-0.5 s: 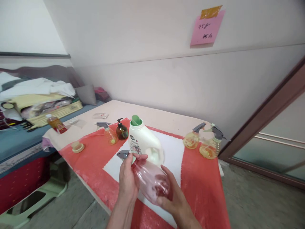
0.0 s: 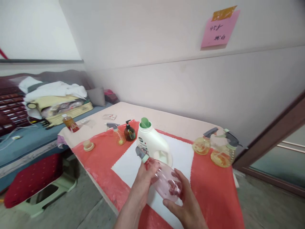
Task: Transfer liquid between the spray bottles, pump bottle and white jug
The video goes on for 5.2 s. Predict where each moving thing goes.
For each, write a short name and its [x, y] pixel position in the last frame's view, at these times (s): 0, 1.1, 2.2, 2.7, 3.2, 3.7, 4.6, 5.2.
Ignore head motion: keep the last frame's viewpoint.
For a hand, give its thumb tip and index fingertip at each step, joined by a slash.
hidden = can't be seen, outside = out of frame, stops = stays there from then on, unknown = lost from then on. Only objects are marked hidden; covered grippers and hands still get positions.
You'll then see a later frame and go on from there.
pink spray bottle: [163, 179] [110, 148] stops
ribbed yellow bottle: [223, 156] [223, 156] [222, 154] [200, 187] [179, 181] [169, 183] [163, 183] [164, 183]
gray spray head with pale green trigger: [231, 138] [231, 138] [233, 137] [207, 168] [149, 154] [140, 157] [132, 160] [133, 161]
right hand: [165, 196]/[175, 171] [187, 173]/[183, 165] [232, 140]/[232, 139] [206, 175]/[200, 164] [199, 177]/[177, 176] [184, 179]/[169, 184] [181, 181]/[168, 174] [181, 175]/[166, 172]

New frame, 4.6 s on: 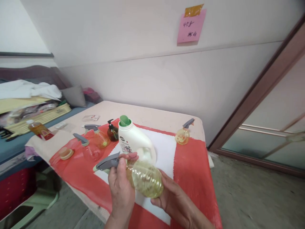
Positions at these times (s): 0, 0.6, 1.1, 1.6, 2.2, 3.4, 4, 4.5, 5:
ribbed yellow bottle: [145, 179] [147, 178] [147, 179] [164, 168] hidden [115, 104] [148, 129] [165, 168] [168, 167]
gray spray head with pale green trigger: [109, 163] [109, 163] [106, 163] [82, 170] [97, 159] [93, 159] [95, 157] [89, 162] [89, 164]
left hand: [122, 158]/[128, 157] [122, 158]/[128, 158] [118, 157]/[124, 157] [93, 159]/[103, 156] [107, 152]/[117, 153] [104, 151]/[114, 153] [106, 151]/[115, 152] [100, 152]/[109, 152] [99, 154]/[106, 153]
right hand: [160, 174]/[150, 169] [162, 168]/[148, 168] [158, 171]/[149, 170] [171, 165]/[166, 165] unknown

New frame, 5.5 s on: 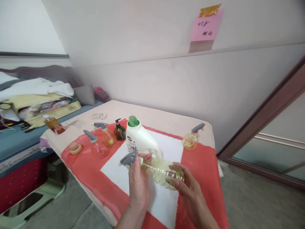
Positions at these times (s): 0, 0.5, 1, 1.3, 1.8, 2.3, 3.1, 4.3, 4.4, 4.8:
ribbed yellow bottle: [164, 173] [161, 180] [156, 181] [154, 179] [154, 182] [155, 184] [153, 183] [117, 142] [116, 141] [115, 142]
gray spray head with pale green trigger: [128, 159] [130, 158] [122, 159] [118, 160] [119, 159] [121, 158] [119, 158] [111, 130] [111, 129] [108, 130]
left hand: [137, 157]/[145, 156] [138, 156]/[146, 159] [131, 154]/[139, 158] stops
right hand: [175, 176]/[175, 165] [174, 172]/[165, 177] [166, 179]/[161, 173] [162, 185]/[162, 169] [166, 182]/[160, 172] [167, 187]/[164, 168] [164, 184]/[158, 174] [177, 170]/[169, 165] [177, 170]/[168, 166] [179, 167]/[170, 164]

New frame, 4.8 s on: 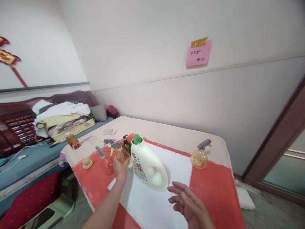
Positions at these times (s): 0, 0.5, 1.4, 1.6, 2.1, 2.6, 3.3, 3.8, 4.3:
smooth yellow bottle: [199, 159] [199, 159] [196, 171] [177, 191] [174, 207] [172, 209] [169, 211] [168, 211] [165, 210]
gray spray head with pink trigger: [204, 144] [204, 144] [177, 157] [151, 176] [139, 195] [137, 193] [132, 191] [131, 191] [129, 189]
left hand: [128, 157]/[118, 154] [195, 202]/[178, 177] [204, 168]/[192, 156] [173, 189]/[163, 173] [154, 200]/[148, 177] [152, 191]/[156, 193] [147, 189]/[150, 195] [146, 188]/[147, 196] [144, 187]/[145, 195]
right hand: [182, 188]/[174, 184] [203, 183]/[193, 185] [211, 187]/[195, 184] [200, 185]/[183, 178] [182, 192]/[169, 190] [181, 193]/[167, 192] [177, 201]/[164, 191] [177, 204]/[165, 191] [177, 211]/[166, 190]

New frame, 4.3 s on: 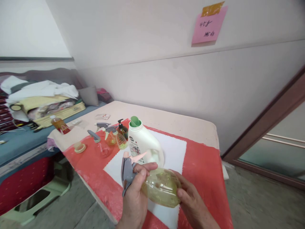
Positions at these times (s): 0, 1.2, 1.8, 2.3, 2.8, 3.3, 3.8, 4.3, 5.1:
smooth yellow bottle: [162, 187] [158, 188] [160, 190] [159, 188] [164, 181] [183, 170] [177, 146] [151, 118] [136, 106]
gray spray head with pink trigger: [128, 172] [123, 166] [130, 173] [126, 168] [115, 164] [110, 164] [114, 161] [111, 161] [108, 162]
left hand: [144, 169]/[145, 176] [136, 163]/[137, 173] [143, 168]/[147, 176] [139, 165]/[142, 174] [126, 159]/[131, 168] [121, 158]/[126, 165] [125, 154]/[129, 161] [125, 154]/[128, 159] [122, 154]/[126, 153]
right hand: [178, 189]/[165, 170] [162, 205]/[173, 181] [170, 173]/[153, 180] [174, 195]/[163, 173] [179, 192]/[171, 167] [194, 168]/[188, 164] [188, 145]/[181, 136] [153, 114]/[157, 107] [128, 105]/[136, 92]

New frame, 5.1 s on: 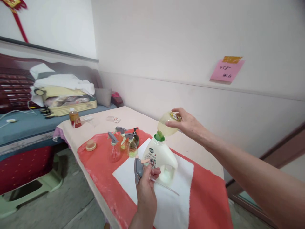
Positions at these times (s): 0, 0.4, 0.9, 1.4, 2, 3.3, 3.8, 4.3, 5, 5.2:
smooth yellow bottle: [169, 123] [169, 126] [178, 137] [193, 165] [194, 190] [177, 192] stops
gray spray head with pink trigger: [139, 169] [139, 169] [141, 168] [139, 168] [129, 166] [142, 170] [146, 171] [150, 166] [150, 168] [150, 170]
left hand: [149, 164]/[149, 164] [149, 164]/[151, 168] [151, 164]/[151, 166] [149, 163]/[151, 170] [135, 160]/[139, 167] [150, 165]/[154, 172] [155, 168]/[159, 172] [158, 166]/[162, 168] [158, 169]/[160, 169] [157, 172]/[161, 172]
right hand: [167, 122]/[171, 112] [169, 123]/[172, 115] [182, 137]/[186, 128] [206, 167]/[196, 160] [210, 188]/[197, 180] [191, 199]/[182, 182] [192, 198]/[182, 182] [195, 202]/[186, 182] [192, 203]/[186, 182] [193, 205]/[185, 183]

